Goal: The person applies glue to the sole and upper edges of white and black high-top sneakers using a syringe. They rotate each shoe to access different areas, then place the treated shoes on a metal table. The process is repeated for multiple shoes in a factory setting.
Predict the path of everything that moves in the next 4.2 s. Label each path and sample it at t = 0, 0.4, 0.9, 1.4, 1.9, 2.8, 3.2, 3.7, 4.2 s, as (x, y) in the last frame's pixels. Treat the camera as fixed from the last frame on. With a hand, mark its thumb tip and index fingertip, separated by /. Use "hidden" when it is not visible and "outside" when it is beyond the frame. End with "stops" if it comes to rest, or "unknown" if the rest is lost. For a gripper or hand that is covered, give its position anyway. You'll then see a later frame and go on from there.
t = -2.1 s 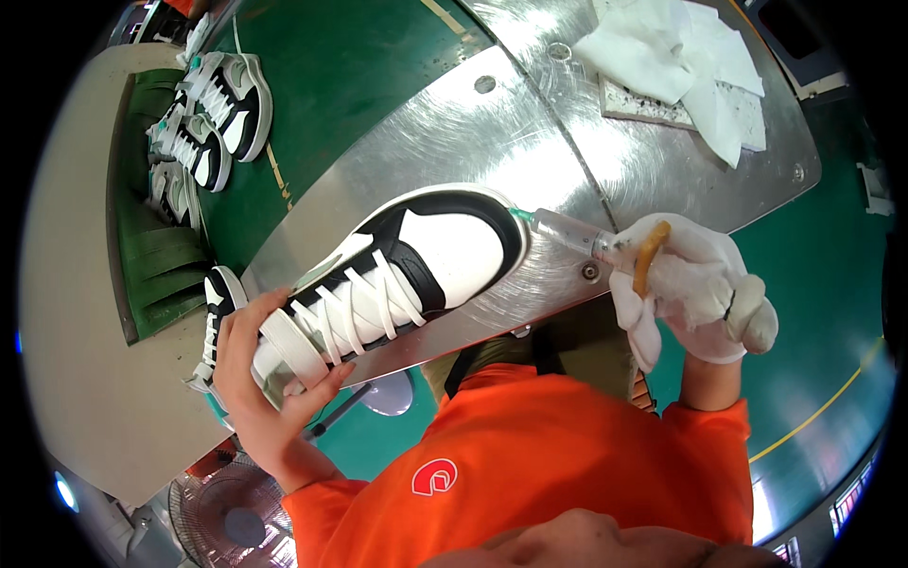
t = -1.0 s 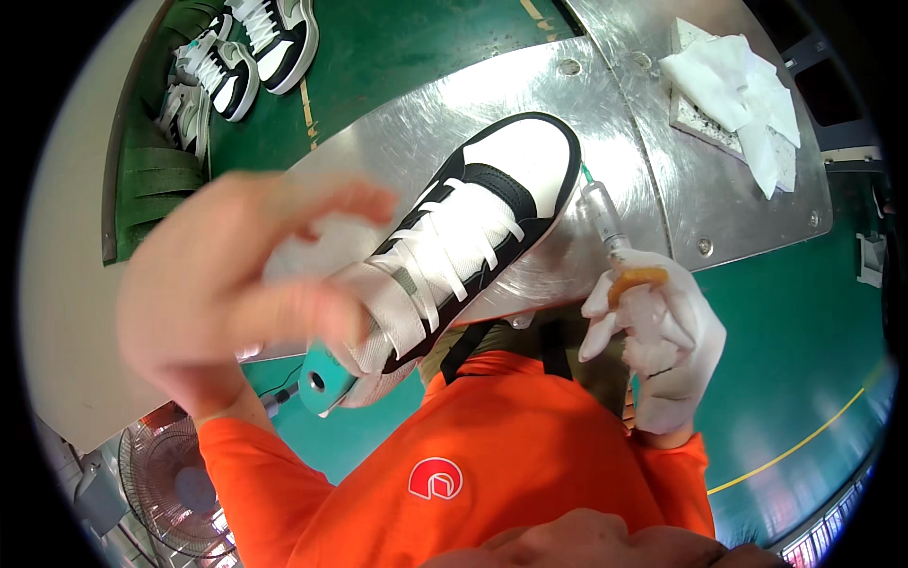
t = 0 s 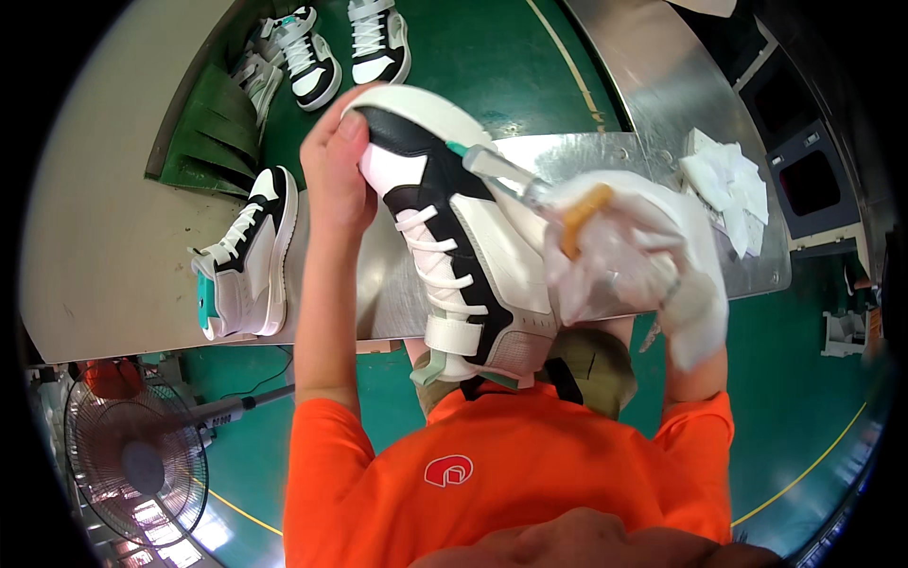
white and black high-top sneaker: (461, 241) (446, 249) (451, 247) (453, 250) (460, 256) (459, 254) (439, 255) (396, 263) (417, 276)
glue syringe with green tip: (514, 180) (476, 193) (508, 214) (516, 216) (554, 236) (580, 250) (606, 239) (610, 245) (593, 249)
left hand: (356, 115)/(382, 89) (335, 151)/(372, 149) (336, 147)/(372, 148) (335, 148)/(373, 148) (329, 149)/(371, 147) (339, 149)/(368, 152) (348, 142)/(369, 162) (302, 186)/(322, 201) (363, 353)/(381, 356)
right hand: (611, 317)/(547, 196) (571, 250)/(506, 205) (566, 237)/(537, 231) (668, 262)/(560, 222) (745, 300)/(581, 234) (683, 280)/(614, 250) (669, 266)/(625, 248) (672, 295)/(620, 271) (630, 268)/(595, 271)

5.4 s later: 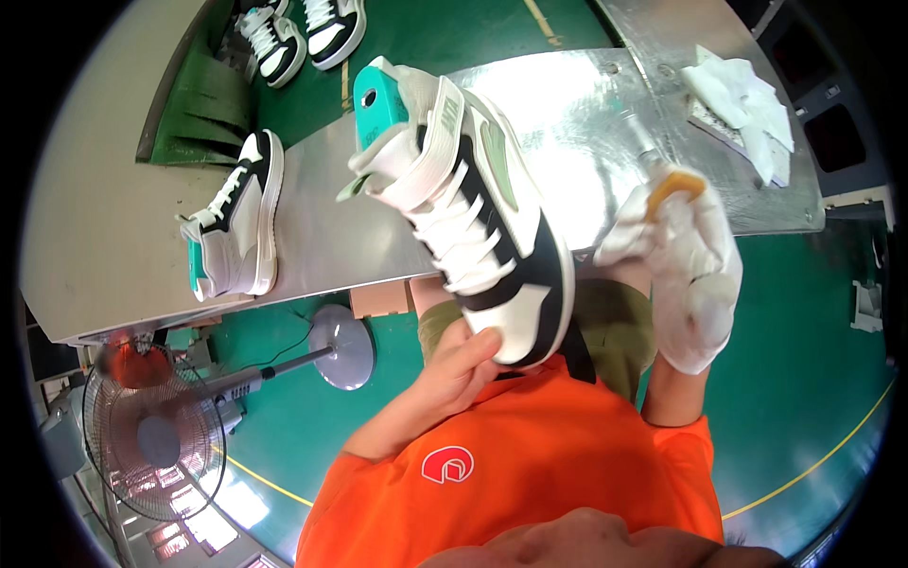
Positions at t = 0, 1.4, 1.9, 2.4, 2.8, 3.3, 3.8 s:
white and black high-top sneaker: (468, 220) (512, 186) (526, 198) (528, 198) (523, 185) (522, 180) (441, 130)
glue syringe with green tip: (655, 168) (745, 130) (696, 137) (672, 152) (745, 186) (674, 205) (740, 158)
left hand: (496, 326)/(527, 300) (440, 236)/(411, 157) (452, 256)/(419, 172) (450, 242)/(424, 156) (450, 224)/(430, 136) (462, 234)/(408, 151) (370, 172)/(326, 130)
right hand: (668, 246)/(652, 168) (662, 165)/(710, 117) (661, 202)/(664, 162) (664, 210)/(670, 186) (683, 230)/(702, 181) (640, 260)/(654, 207) (659, 218)/(689, 160)

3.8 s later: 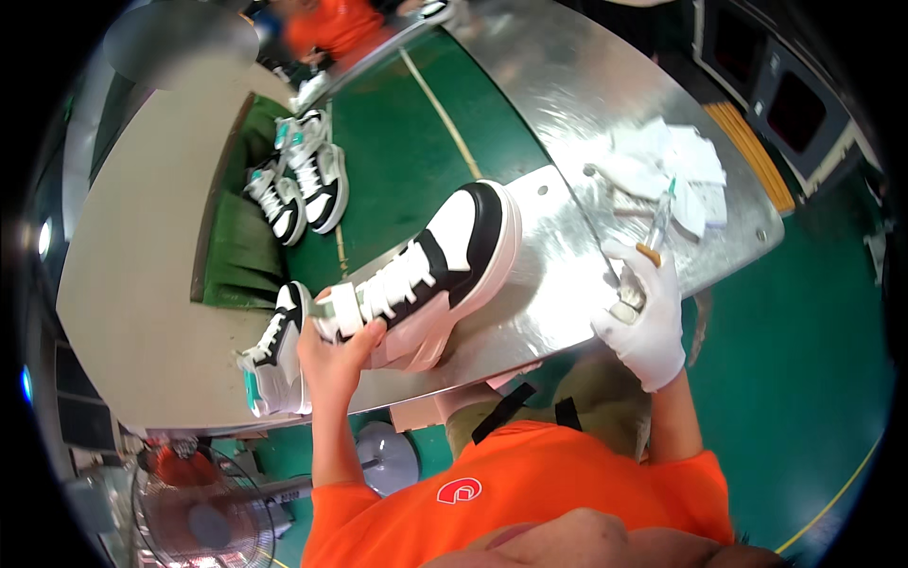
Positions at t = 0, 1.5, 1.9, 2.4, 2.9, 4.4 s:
white and black high-top sneaker: (423, 281) (423, 328) (462, 331) (470, 333) (403, 301) (435, 304)
glue syringe with green tip: (658, 227) (563, 144) (603, 125) (629, 221) (645, 221) (658, 212)
left hand: (376, 322)/(342, 290) (398, 352)/(371, 335) (445, 356)/(425, 303) (499, 224)/(483, 226) (313, 241)/(317, 203) (346, 243)/(369, 218)
right hand: (599, 309)/(611, 251) (508, 212)/(525, 176) (558, 187)/(575, 152) (597, 266)/(626, 188) (634, 255)/(640, 213) (644, 252)/(659, 200)

